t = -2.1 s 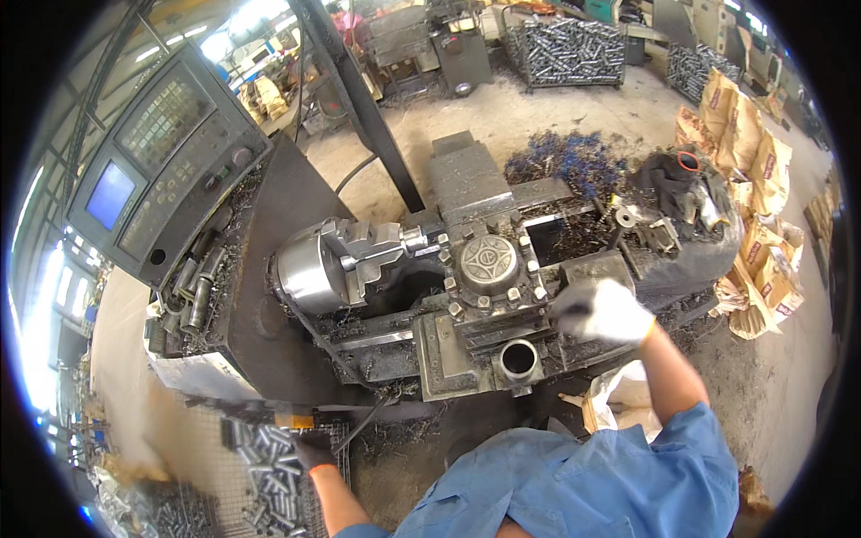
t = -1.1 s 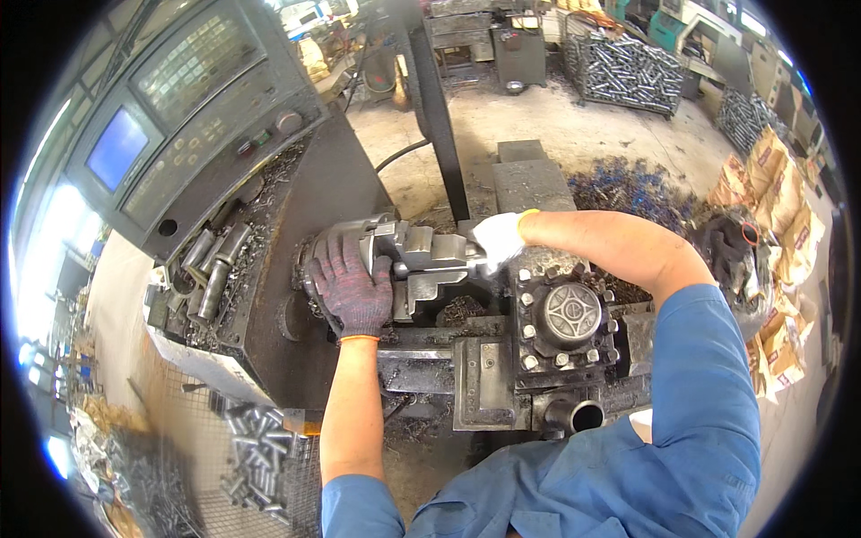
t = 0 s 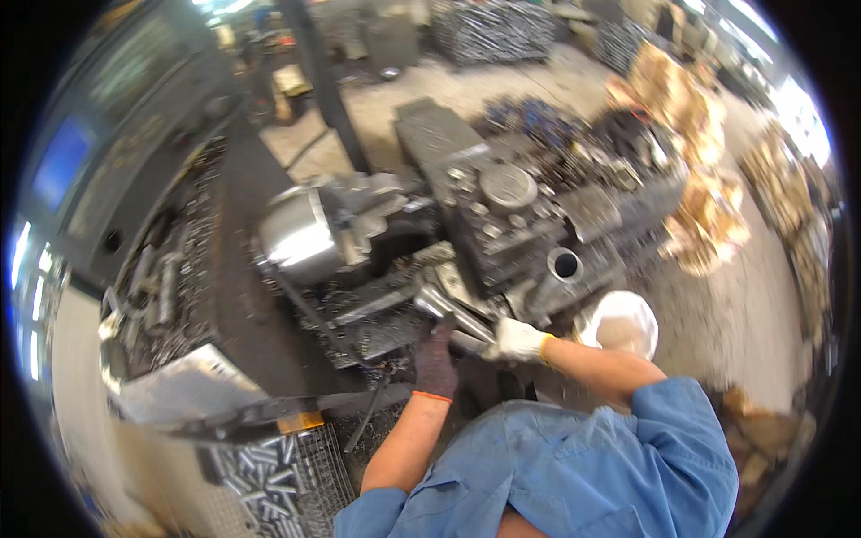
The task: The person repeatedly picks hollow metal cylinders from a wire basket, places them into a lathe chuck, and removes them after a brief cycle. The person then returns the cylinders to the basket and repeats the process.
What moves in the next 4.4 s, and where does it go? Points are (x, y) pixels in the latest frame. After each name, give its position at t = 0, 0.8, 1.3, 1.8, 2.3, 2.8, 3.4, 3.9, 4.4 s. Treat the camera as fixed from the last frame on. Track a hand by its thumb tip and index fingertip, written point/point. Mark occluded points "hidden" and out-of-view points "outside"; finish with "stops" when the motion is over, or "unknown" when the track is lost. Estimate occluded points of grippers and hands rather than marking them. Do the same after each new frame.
hollow metal cylinder: (554, 280) (545, 284) (403, 354) (408, 154) (414, 192) (409, 189) (409, 189) hidden hidden
metal half-sleeve: (456, 335) (476, 365) (403, 356) (422, 160) hidden hidden hidden hidden hidden
metal half-sleeve: (465, 313) (471, 314) (448, 297) (413, 146) hidden hidden hidden hidden hidden
left hand: (445, 318)/(447, 310) (448, 335)/(483, 335) (361, 328)/(401, 321) (363, 315)/(365, 305) (304, 445)/(323, 435) (304, 445)/(311, 439) (207, 171)/(171, 142) (419, 463)/(412, 463) (695, 496)/(688, 492)
right hand: (482, 361)/(501, 357) (525, 315)/(527, 289) (447, 301)/(453, 293) (452, 150)/(425, 130) (439, 205)/(437, 190) (413, 176)/(390, 146) (518, 295)/(501, 283) (452, 381)/(436, 378) outside/(453, 537)

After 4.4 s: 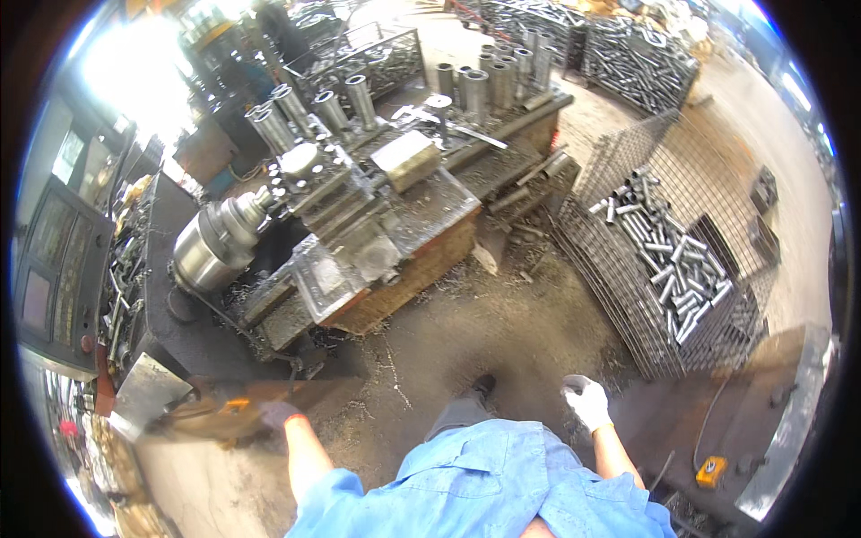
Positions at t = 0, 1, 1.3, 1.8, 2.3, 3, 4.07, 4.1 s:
hollow metal cylinder: hidden hidden (683, 296) (683, 296) (680, 297) (626, 219) (297, 250) (295, 249)
hollow metal cylinder: hidden hidden (686, 306) (686, 306) (683, 308) (628, 227) (310, 124) (310, 125)
left hand: (260, 399)/(269, 398) (451, 298)/(449, 301) (587, 169)/(588, 145) (571, 120)/(566, 112) (580, 128)/(571, 116) (619, 217)/(605, 215) (329, 269)/(308, 252) (330, 269)/(310, 251)
right hand: (565, 390)/(565, 383) (601, 324)/(598, 326) (663, 311)/(660, 312) (676, 321)/(662, 329) (678, 316)/(674, 314) (648, 250)/(632, 250) (304, 118)/(305, 109) (301, 119)/(301, 110)

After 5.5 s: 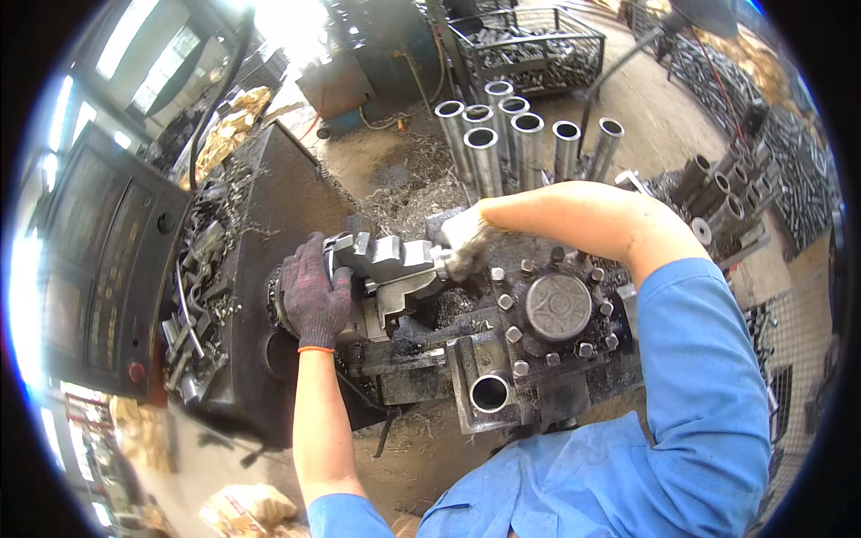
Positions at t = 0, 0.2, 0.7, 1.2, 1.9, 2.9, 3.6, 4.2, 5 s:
hollow metal cylinder: (441, 260) (446, 261) (472, 242) (451, 410) (549, 426) (576, 405) stops
hollow metal cylinder: (488, 394) (488, 394) (488, 394) (488, 394) (488, 394) (396, 424) (424, 309) (457, 258) (453, 261)
metal half-sleeve: hidden hidden (479, 249) (473, 405) (443, 443) (402, 416) (457, 313) (461, 266) hidden
metal half-sleeve: hidden hidden (475, 231) (488, 382) (482, 410) (474, 397) (449, 287) (455, 249) hidden
left hand: (339, 273)/(315, 235) (342, 273)/(318, 237) (348, 265)/(323, 235) (424, 418)/(413, 359) (391, 425)/(440, 404) (345, 396)/(390, 378) (486, 335)/(479, 316) (407, 382)/(391, 364) (323, 472)/(342, 465)
right hand: (459, 277)/(451, 275) (466, 273)/(464, 271) (515, 244)/(509, 218) (505, 447)/(521, 388) (536, 446)/(531, 410) (485, 415)/(492, 388) (498, 319)/(460, 245) (493, 271)/(488, 244) (528, 245)/(528, 234)

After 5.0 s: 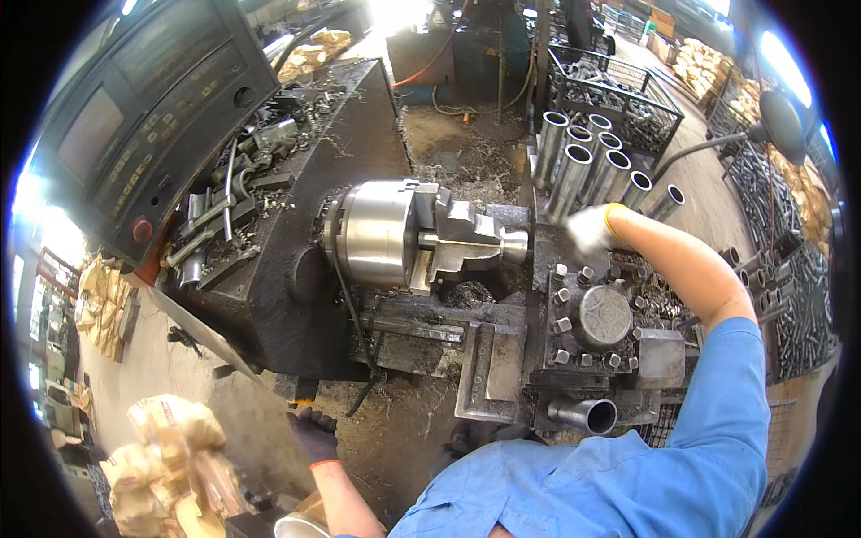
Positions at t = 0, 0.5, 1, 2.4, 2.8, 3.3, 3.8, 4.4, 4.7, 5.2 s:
hollow metal cylinder: (583, 414) (583, 414) (583, 414) outside outside hidden hidden hidden hidden hidden
left hand: (284, 412)/(306, 412) (284, 396)/(300, 403) (200, 237)/(170, 211) outside outside outside unknown
right hand: (574, 264)/(574, 255) (549, 215)/(540, 191) (665, 388)/(666, 375) outside outside unknown

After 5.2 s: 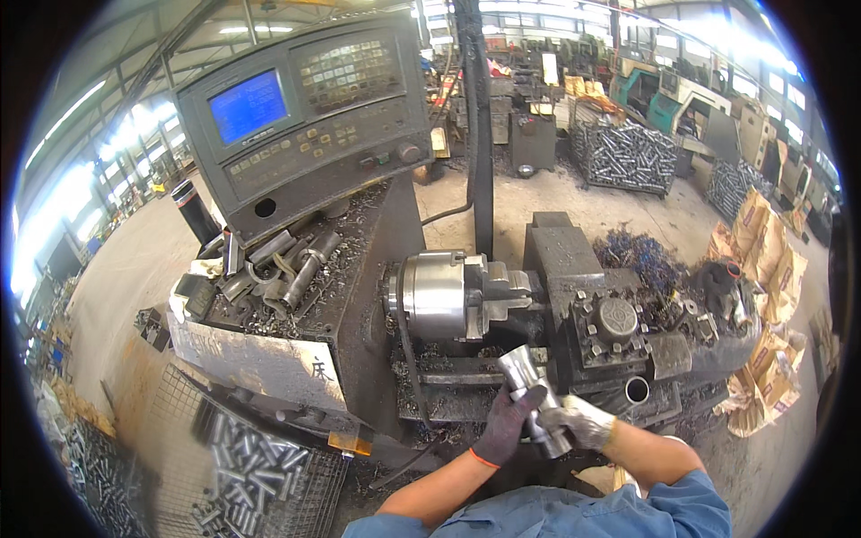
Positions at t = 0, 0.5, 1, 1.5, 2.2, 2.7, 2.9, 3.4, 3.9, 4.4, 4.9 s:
hollow metal cylinder: (534, 401) (589, 466) hidden hidden hidden hidden hidden hidden hidden hidden hidden
hollow metal cylinder: (620, 395) (620, 395) (617, 403) (493, 427) (547, 281) (531, 296) (537, 297) (537, 292) (537, 292) (537, 292) hidden
metal half-sleeve: (529, 406) (498, 437) (518, 443) (488, 429) (557, 300) hidden hidden hidden hidden hidden hidden
metal half-sleeve: (542, 395) (540, 409) (540, 409) (539, 389) (561, 278) hidden hidden hidden hidden hidden hidden
left hand: (538, 388)/(538, 374) (484, 407)/(512, 411) (505, 408)/(530, 415) (481, 400)/(497, 408) (543, 386)/(550, 374) (371, 451)/(387, 449) (324, 471)/(345, 472) (336, 466)/(334, 462) (383, 198)/(353, 159) (467, 493)/(453, 490) outside
right hand: (536, 421)/(532, 426) (603, 493)/(603, 486) (620, 425)/(630, 397) (537, 423)/(549, 405) (569, 315)/(554, 261) (545, 315)/(537, 294) (561, 314)/(558, 297) (567, 288)/(558, 262) (572, 422)/(564, 404) (537, 451)/(525, 444) (466, 497)/(464, 496)

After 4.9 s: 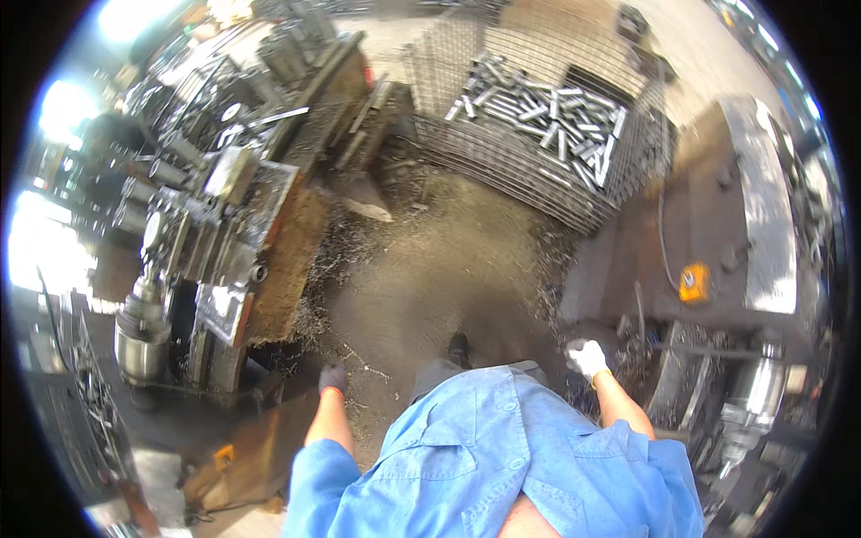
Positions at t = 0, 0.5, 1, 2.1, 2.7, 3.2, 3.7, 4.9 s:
hollow metal cylinder: hidden hidden (137, 220) (137, 220) (137, 220) (148, 226) (91, 291) (212, 311)
left hand: (343, 380)/(341, 371) (373, 382)/(371, 387) (323, 392)/(330, 393) (304, 452)/(309, 445) (223, 401)/(226, 399) (191, 344)/(186, 341) (99, 280)/(88, 292) (214, 297)/(202, 301)
right hand: (566, 357)/(565, 353) (531, 295)/(534, 297) (475, 195)/(476, 197) (170, 257)/(173, 251) (126, 243)/(125, 240) (139, 225)/(141, 214) (103, 274)/(89, 274) (172, 278)/(175, 280)

